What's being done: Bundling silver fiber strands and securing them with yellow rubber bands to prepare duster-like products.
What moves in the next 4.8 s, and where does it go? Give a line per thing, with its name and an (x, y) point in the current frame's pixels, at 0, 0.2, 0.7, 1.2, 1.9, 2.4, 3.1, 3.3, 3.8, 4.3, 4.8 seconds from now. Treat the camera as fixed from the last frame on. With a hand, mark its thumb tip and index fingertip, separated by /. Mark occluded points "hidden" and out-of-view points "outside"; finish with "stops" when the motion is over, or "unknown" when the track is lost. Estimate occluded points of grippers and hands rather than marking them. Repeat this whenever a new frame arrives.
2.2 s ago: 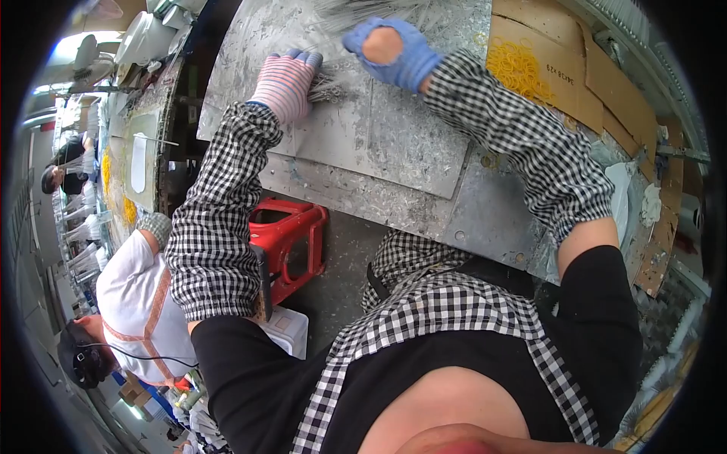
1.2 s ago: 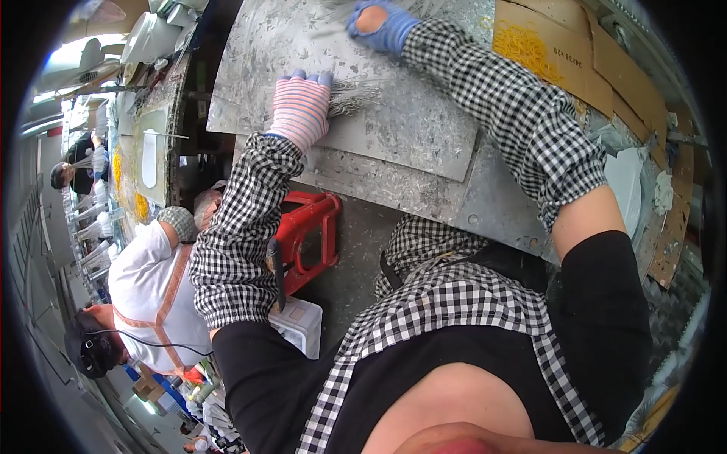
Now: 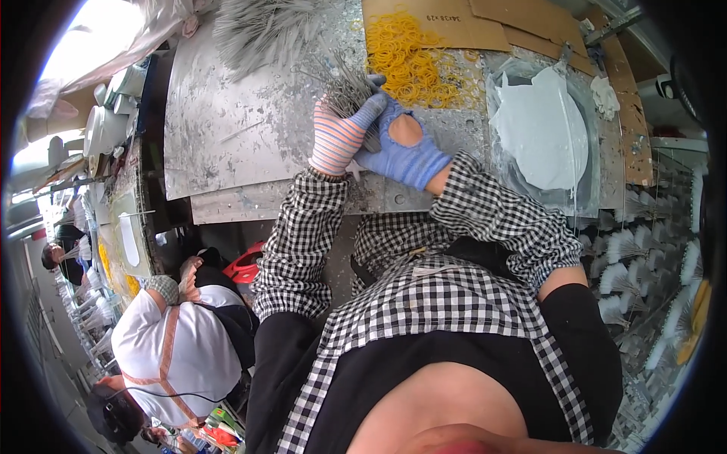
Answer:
bundle of silver wire brush strands: (354, 100) (367, 119) (439, 235) (430, 243) (430, 248) (411, 223) (438, 273) (435, 276) (370, 229) (349, 217) (377, 189)
left hand: (382, 99)/(376, 82) (380, 108)/(380, 93) (453, 239)/(461, 206) (434, 243)/(449, 211) (439, 239)/(452, 210) (402, 198)/(411, 173) (453, 265)/(454, 220) (454, 267)/(460, 230) (334, 208)/(340, 188) (306, 197)/(316, 179) (344, 163)/(347, 152)
right hand: (349, 159)/(358, 98) (399, 161)/(411, 99) (468, 54)/(449, 55) (427, 191)/(407, 167) (456, 109)/(447, 108) (460, 228)/(450, 211) (419, 227)/(397, 220) (407, 242)/(379, 231) (377, 79)/(379, 71) (366, 107)/(366, 98) (433, 198)/(433, 188)

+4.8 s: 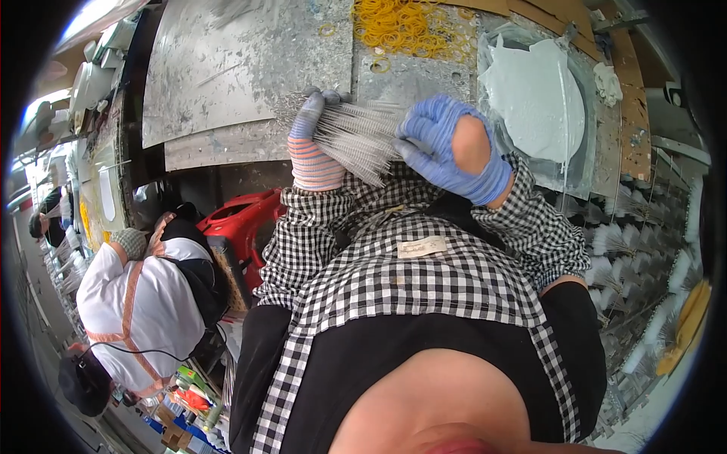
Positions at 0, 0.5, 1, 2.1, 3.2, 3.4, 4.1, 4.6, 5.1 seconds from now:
bundle of silver wire brush strands: (346, 133) (427, 126) hidden (401, 132) (412, 162) (406, 170) (504, 146) (415, 167) (402, 172)
left hand: (312, 101)/(318, 91) (427, 128)/(437, 102) (440, 117)/(428, 87) (397, 160)/(402, 97) (406, 185)/(398, 143) (402, 198)/(401, 176) (309, 168)/(313, 164) (394, 169)/(430, 176) (425, 219)/(432, 204)
right hand: (407, 144)/(408, 131) (471, 120)/(462, 103) (366, 104)/(354, 62) (400, 153)/(405, 91) (404, 206)/(407, 154) (416, 212)/(409, 175) (477, 182)/(483, 182) (403, 215)/(409, 168) (400, 219)/(397, 173)

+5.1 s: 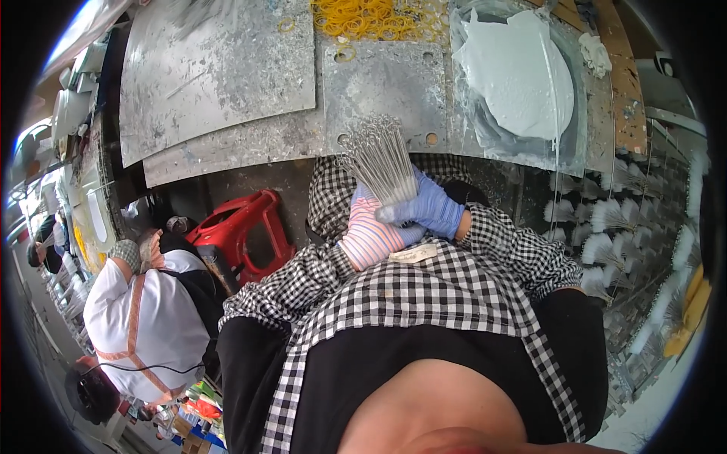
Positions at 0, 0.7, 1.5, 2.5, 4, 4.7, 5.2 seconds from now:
bundle of silver wire brush strands: (382, 162) (411, 194) (380, 83) hidden hidden (340, 78) (358, 83)
left hand: (411, 210)/(417, 192) (430, 230)/(456, 150) (405, 90)/(399, 69) (382, 46)/(370, 24) (332, 82)/(373, 68) (386, 80)/(352, 21) (398, 96)/(383, 74)
right hand: (382, 214)/(377, 164) (410, 253)/(380, 199) (368, 121)/(385, 60) (318, 120)/(299, 90) (266, 213)/(202, 114) (358, 116)/outside (358, 136)/(370, 57)

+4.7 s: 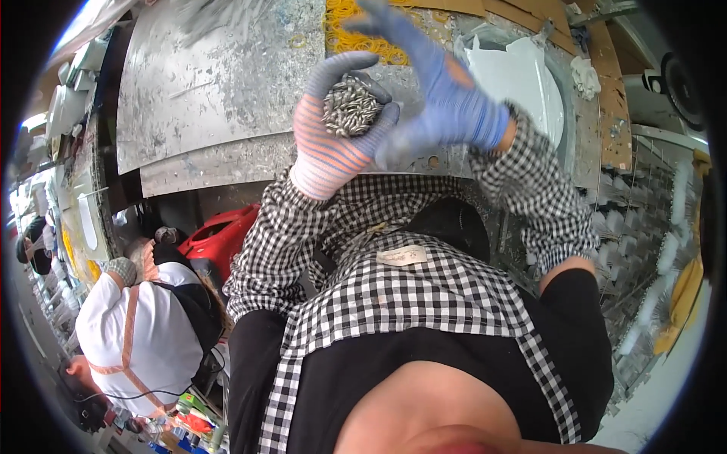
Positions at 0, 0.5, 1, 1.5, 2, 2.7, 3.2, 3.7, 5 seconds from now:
bundle of silver wire brush strands: (351, 108) (359, 109) (398, 164) (404, 198) (370, 109) (425, 223) (381, 111) (378, 110) hidden
left hand: (394, 111)/(362, 52) (399, 123)/(385, 102) (407, 220)/(371, 102) (437, 201)/(457, 109) (408, 129)/(393, 94) (447, 285)/(457, 146) (404, 105)/(389, 63) (399, 119)/(388, 96) unknown
right hand: (368, 144)/(359, 8) (357, 159)/(368, 83) (380, 221)/(364, 176) (401, 205)/(387, 106) (360, 168)/(384, 93) (396, 259)/(362, 187) (368, 139)/(378, 88) (394, 153)/(378, 95) (313, 283)/(214, 219)

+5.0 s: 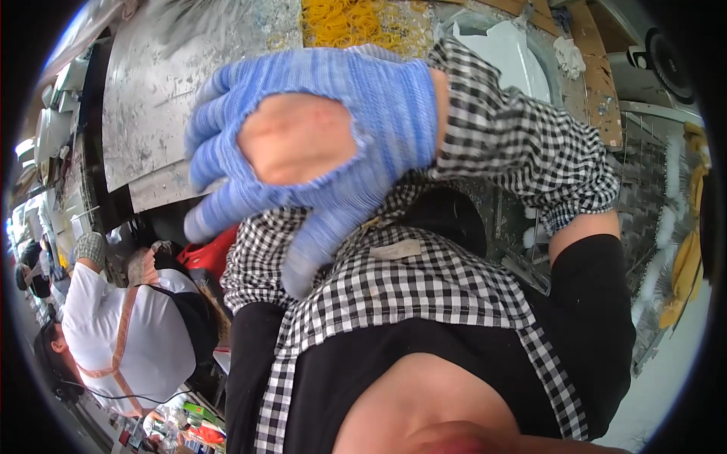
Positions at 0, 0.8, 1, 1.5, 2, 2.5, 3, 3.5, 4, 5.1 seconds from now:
bundle of silver wire brush strands: hidden hidden (350, 106) (368, 116) (358, 158) (390, 178) (366, 113) (384, 125) (354, 130) (320, 88)
yellow rubber band: hidden hidden hidden hidden hidden hidden hidden hidden (369, 46) (349, 101)
right hand: (304, 280)/(203, 219) (287, 196)/(246, 138) (326, 168)/(256, 42) (352, 151)/(364, 87) (367, 221)/(385, 96) (392, 242)/(365, 167) (358, 149)/(369, 90) (359, 158)/(369, 99) (376, 52)/(370, 39) (386, 119)/(363, 125)

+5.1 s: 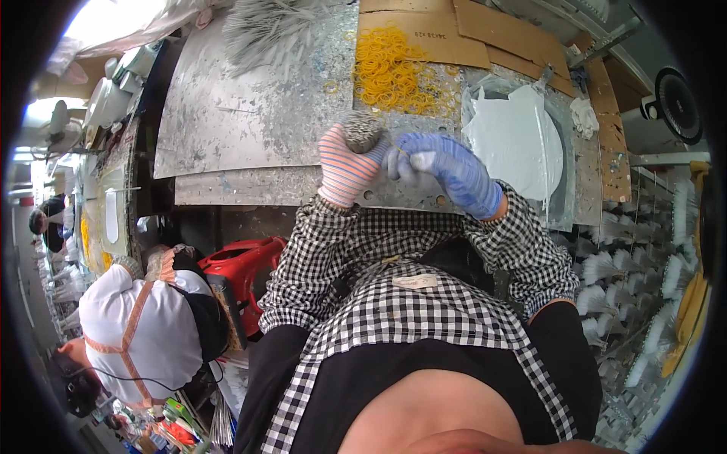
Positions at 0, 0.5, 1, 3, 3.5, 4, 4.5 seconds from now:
bundle of silver wire brush strands: (362, 133) (384, 152) (442, 187) hidden hidden hidden hidden
yellow rubber band: (386, 148) (415, 145) hidden hidden hidden hidden hidden
left hand: (382, 137)/(377, 131) (417, 171)/(412, 149) (439, 210)/(430, 181) (468, 153)/(448, 134) (484, 153)/(468, 135) (558, 139)/(544, 124) (550, 152)/(536, 140)
right hand: (414, 165)/(395, 168) (441, 137)/(428, 106) (426, 103)/(422, 95) (380, 165)/(387, 119) (391, 164)/(392, 127) (489, 143)/(509, 116) (483, 137)/(497, 108)

